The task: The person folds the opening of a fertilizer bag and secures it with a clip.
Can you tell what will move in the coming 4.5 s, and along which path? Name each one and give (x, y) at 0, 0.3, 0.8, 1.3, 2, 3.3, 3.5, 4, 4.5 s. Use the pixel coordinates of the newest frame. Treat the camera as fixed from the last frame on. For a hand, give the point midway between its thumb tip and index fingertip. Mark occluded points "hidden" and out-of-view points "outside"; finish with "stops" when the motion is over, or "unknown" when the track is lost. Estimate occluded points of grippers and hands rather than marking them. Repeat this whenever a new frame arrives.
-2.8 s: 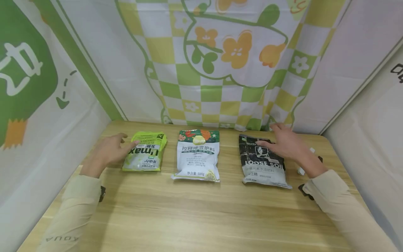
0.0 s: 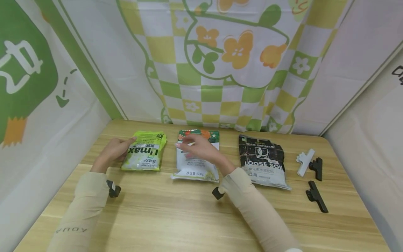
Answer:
lime green fertilizer bag: (145, 151) (145, 151) (145, 151) (145, 152) (144, 151) (145, 150) (145, 149) (149, 146) (155, 144)
left hand: (131, 143) (131, 145) (130, 146) (132, 148) (132, 147) (130, 145) (130, 143) (132, 139) (139, 138)
right hand: (173, 142) (168, 142) (157, 147) (152, 152) (149, 154) (149, 155) (149, 155) (155, 155) (162, 152)

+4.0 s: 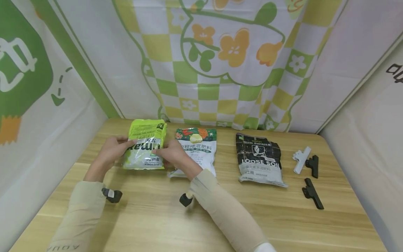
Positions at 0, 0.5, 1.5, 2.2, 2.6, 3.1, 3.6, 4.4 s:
lime green fertilizer bag: (146, 145) (152, 143) (182, 149) (194, 167) (197, 176) (198, 177) (198, 181) (198, 181)
left hand: (129, 138) (136, 137) (164, 146) (177, 168) (180, 174) (183, 173) (182, 177) (191, 177)
right hand: (152, 153) (159, 150) (188, 158) (202, 179) (205, 185) (207, 185) (205, 184) (200, 175)

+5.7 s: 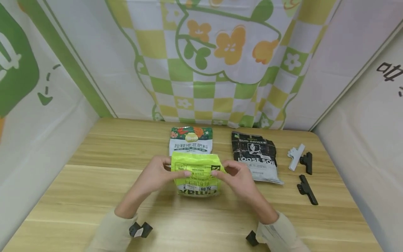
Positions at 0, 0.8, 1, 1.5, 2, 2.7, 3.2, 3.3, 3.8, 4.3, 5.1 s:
lime green fertilizer bag: (197, 176) (197, 177) (197, 179) (198, 178) (197, 182) (198, 183) (201, 184) (202, 186) (202, 191) (202, 192) (205, 191)
left hand: (184, 172) (172, 171) (172, 173) (179, 165) (188, 164) (187, 176) (188, 176) (188, 180) (186, 190) stops
right hand: (206, 172) (213, 174) (213, 175) (212, 164) (201, 174) (203, 176) (208, 176) (209, 180) (210, 190) (211, 192) (221, 184)

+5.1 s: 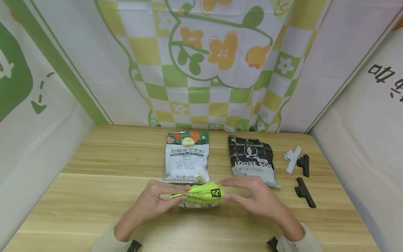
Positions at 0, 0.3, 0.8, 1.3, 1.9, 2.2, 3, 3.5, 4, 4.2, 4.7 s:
long black bag clip: (305, 193) (305, 193) (305, 193) (305, 193) (305, 193) (303, 189) (298, 183) (300, 179) (288, 178) (282, 176) (265, 170)
right hand: (217, 189) (231, 185) (259, 182) (278, 180) (291, 184) (290, 184) (294, 182) (293, 173) (280, 170) (275, 168) (260, 167)

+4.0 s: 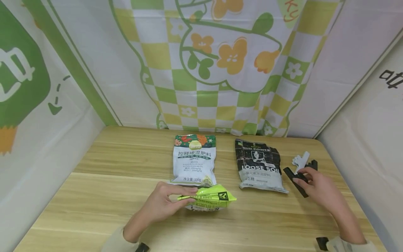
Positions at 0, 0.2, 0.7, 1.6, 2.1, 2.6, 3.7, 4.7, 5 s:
long black bag clip: (297, 181) (292, 180) (275, 173) (263, 169) (257, 172) (247, 173) (232, 174) (217, 182) (210, 181)
left hand: (191, 197) (191, 197) (191, 197) (190, 197) (191, 194) (192, 190) (191, 187) stops
right hand: (288, 174) (283, 173) (268, 171) (253, 168) (245, 171) (238, 172) (228, 176) (212, 187) (208, 187)

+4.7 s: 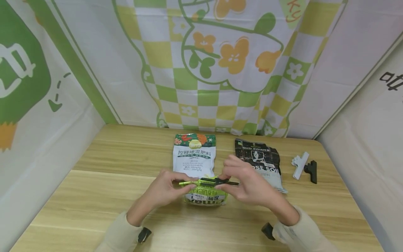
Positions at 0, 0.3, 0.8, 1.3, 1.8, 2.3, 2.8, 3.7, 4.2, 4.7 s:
long black bag clip: (219, 181) (212, 181) (209, 179) stops
right hand: (212, 186) (208, 186) (206, 183) (203, 183) (202, 181) (201, 181) (201, 184) (216, 184) (210, 198) (209, 200)

